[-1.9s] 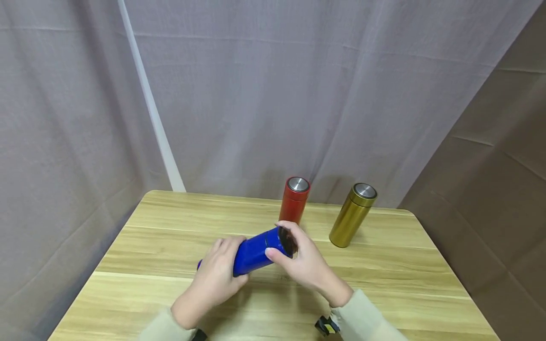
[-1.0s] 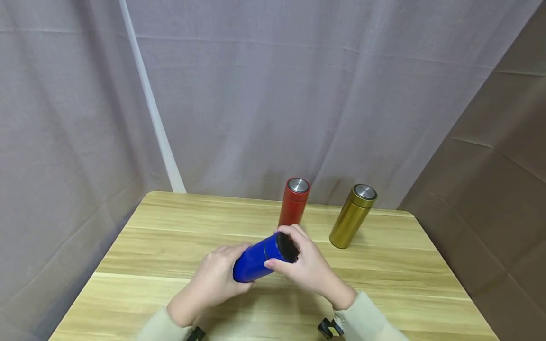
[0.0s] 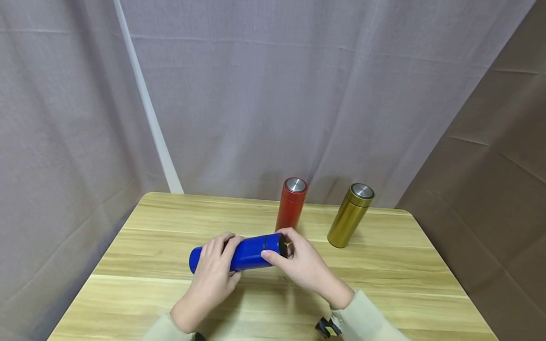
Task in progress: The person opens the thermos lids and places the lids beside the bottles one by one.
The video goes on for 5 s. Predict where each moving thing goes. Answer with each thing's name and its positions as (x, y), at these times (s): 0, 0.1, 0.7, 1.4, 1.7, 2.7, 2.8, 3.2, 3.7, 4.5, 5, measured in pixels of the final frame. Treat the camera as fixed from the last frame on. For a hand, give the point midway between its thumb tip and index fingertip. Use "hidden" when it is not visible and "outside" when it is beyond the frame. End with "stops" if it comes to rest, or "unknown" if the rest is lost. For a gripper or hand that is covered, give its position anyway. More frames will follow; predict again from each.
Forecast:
blue thermos lid: (273, 247) (274, 247) (275, 251) (273, 248) (275, 249) (272, 252) (272, 254) (273, 253) (274, 252) (272, 257) (274, 258)

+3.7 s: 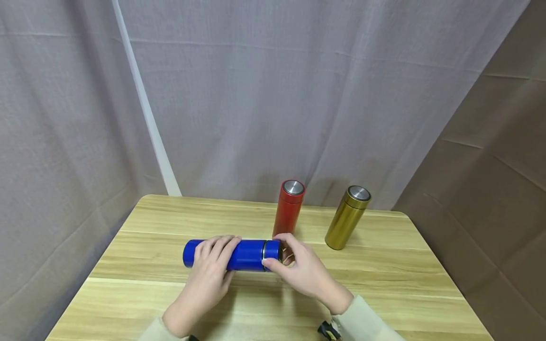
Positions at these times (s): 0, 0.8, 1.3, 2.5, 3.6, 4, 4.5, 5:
blue thermos bottle: (225, 255) (226, 259) (225, 258) (224, 258) (227, 232) (221, 222) (220, 214) (219, 214)
blue thermos lid: (272, 254) (269, 259) (272, 260) (272, 259) (279, 250) (263, 258) (248, 264) (244, 268)
left hand: (248, 253) (248, 257) (247, 255) (246, 255) (237, 235) (233, 220) (232, 213) (231, 213)
right hand: (277, 250) (273, 256) (280, 247) (275, 255) (283, 246) (269, 254) (254, 261) (250, 267)

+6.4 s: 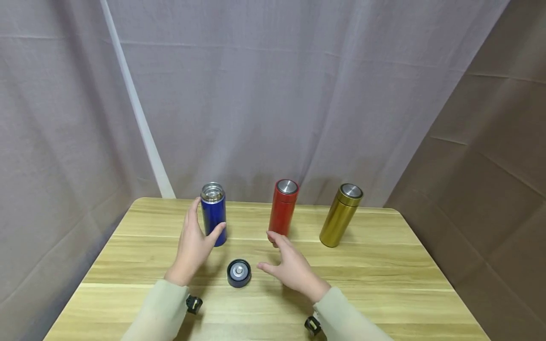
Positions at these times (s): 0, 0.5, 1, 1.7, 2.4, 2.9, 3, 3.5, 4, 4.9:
red thermos bottle: (281, 217) (281, 217) (281, 217) (282, 216) (280, 220) (279, 229) (280, 229) (269, 236) (250, 245) (241, 252)
red thermos lid with silver top: (287, 189) (287, 189) (287, 189) (286, 189) (288, 200) (290, 213) (292, 213) (292, 217) (288, 229) (286, 239)
left hand: (222, 210) (241, 214) (264, 211) (286, 214) (289, 220) (289, 228) (289, 229) (283, 231) (273, 238) (268, 245)
right hand: (271, 246) (297, 228) (303, 211) (299, 199) (297, 201) (294, 214) (296, 213) (296, 217) (297, 228) (290, 238)

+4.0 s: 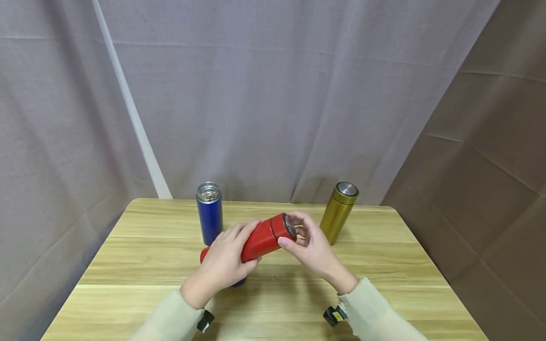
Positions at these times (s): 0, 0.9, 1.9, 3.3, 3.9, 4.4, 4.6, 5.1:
red thermos bottle: (246, 244) (238, 251) (232, 251) stops
red thermos lid with silver top: (283, 228) (282, 238) (276, 239) (275, 243) stops
left hand: (269, 237) (264, 244) (259, 245) (259, 249) stops
right hand: (293, 227) (286, 236) (285, 230) (281, 242) (281, 233) (281, 241) stops

